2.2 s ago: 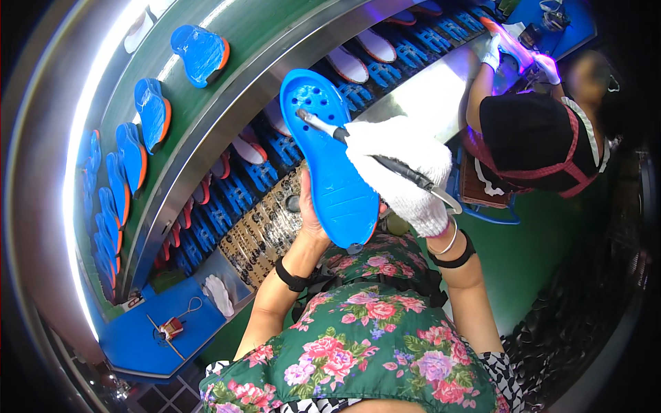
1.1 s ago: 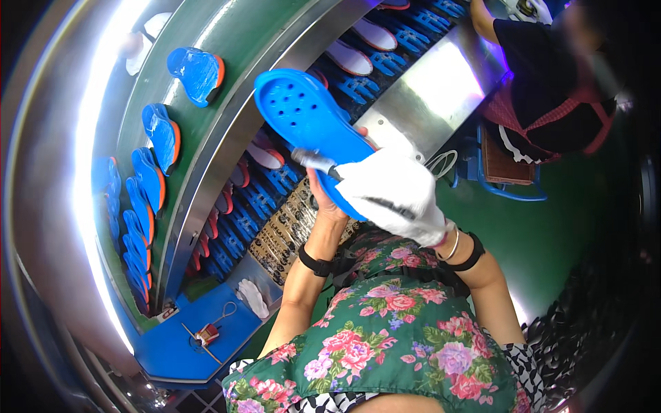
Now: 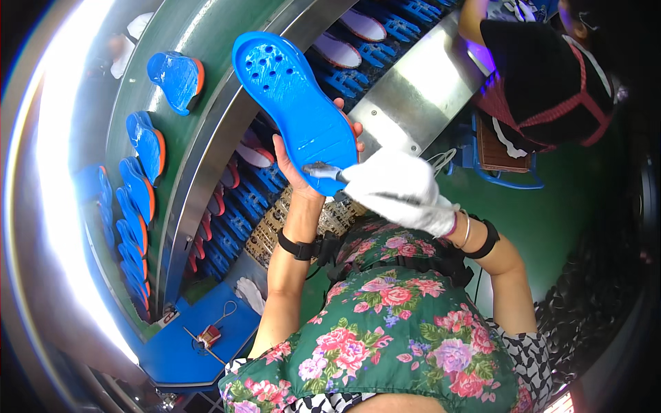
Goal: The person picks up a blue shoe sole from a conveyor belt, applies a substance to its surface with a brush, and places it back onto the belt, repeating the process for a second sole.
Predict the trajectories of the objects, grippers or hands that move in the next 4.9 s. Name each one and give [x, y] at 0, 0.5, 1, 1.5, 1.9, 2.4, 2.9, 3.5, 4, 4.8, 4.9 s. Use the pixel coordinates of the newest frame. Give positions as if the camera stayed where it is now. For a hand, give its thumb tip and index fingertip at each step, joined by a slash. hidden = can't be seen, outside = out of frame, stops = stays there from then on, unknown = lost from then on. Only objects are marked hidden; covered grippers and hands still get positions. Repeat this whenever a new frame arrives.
blue shoe sole with orange edge: [297, 114] [316, 108] [346, 108] [349, 126] [238, 98] [216, 68] [199, 44] stops
blue shoe sole with orange edge: hidden hidden hidden hidden outside hidden hidden [274, 136] [342, 156] [340, 165] [339, 165]
glue brush with black handle and tube: [356, 180] [355, 220] [356, 203] [384, 87] [410, 129] [379, 152] [385, 141] [401, 127] [342, 123] [346, 155] [344, 157]
left hand: [266, 138]/[332, 100] [274, 136]/[354, 116] [290, 128]/[364, 114] [304, 130]/[363, 120] [181, 158]/[259, 69] [197, 69]/[227, 33] outside [277, 143]/[292, 115] [289, 158]/[330, 130] [291, 166]/[333, 137] [290, 165]/[332, 139]
right hand: [360, 197]/[354, 190] [363, 228]/[356, 220] [365, 222]/[360, 216] [389, 118]/[380, 105] [424, 140]/[419, 135] [385, 159]/[383, 152] [387, 146]/[381, 136] [408, 130]/[409, 121] [346, 134]/[342, 122] [359, 178]/[348, 165] [356, 186]/[342, 173]

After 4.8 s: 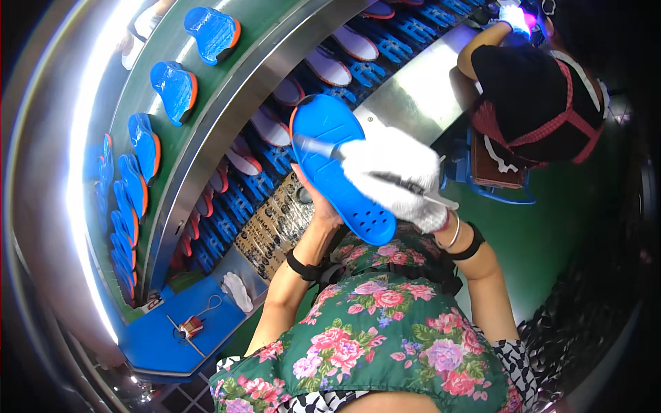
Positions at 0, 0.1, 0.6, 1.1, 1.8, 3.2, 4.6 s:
blue shoe sole with orange edge: [339, 168] [337, 169] [324, 161] [302, 140] [295, 129] [264, 57] [195, 54]
glue brush with black handle and tube: [349, 157] [347, 159] [350, 189] [348, 184] [355, 201] [382, 103] [340, 147]
left hand: [289, 166]/[333, 140] [288, 166]/[331, 143] [271, 162]/[332, 141] [250, 155]/[324, 121] [243, 138]/[307, 104] [224, 75]/[264, 40] [299, 164]/[343, 140]
right hand: [361, 181]/[351, 167] [357, 189]/[345, 175] [360, 196]/[353, 187] [356, 199]/[348, 189] [360, 212]/[357, 204] [396, 107]/[388, 91] [356, 163]/[346, 143]

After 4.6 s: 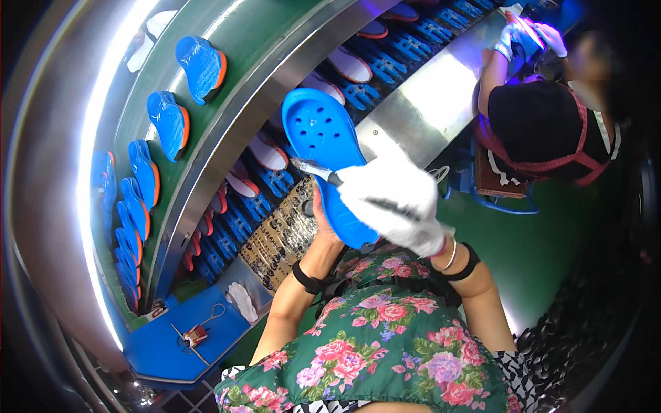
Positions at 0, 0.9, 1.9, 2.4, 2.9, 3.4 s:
blue shoe sole with orange edge: [330, 165] [306, 137] [329, 130] [345, 122] [340, 141] [232, 49]
glue brush with black handle and tube: [346, 184] [344, 203] [355, 231] [360, 210] [367, 148] [389, 168]
left hand: [304, 187]/[345, 163] [277, 155]/[338, 122] [280, 138]/[355, 115] [297, 132]/[368, 124] [295, 148]/[355, 136] [208, 73]/[247, 40]
right hand: [361, 198]/[352, 181] [352, 222]/[343, 214] [366, 236]/[360, 231] [370, 227]/[365, 218] [376, 163]/[371, 152] [397, 175]/[396, 167]

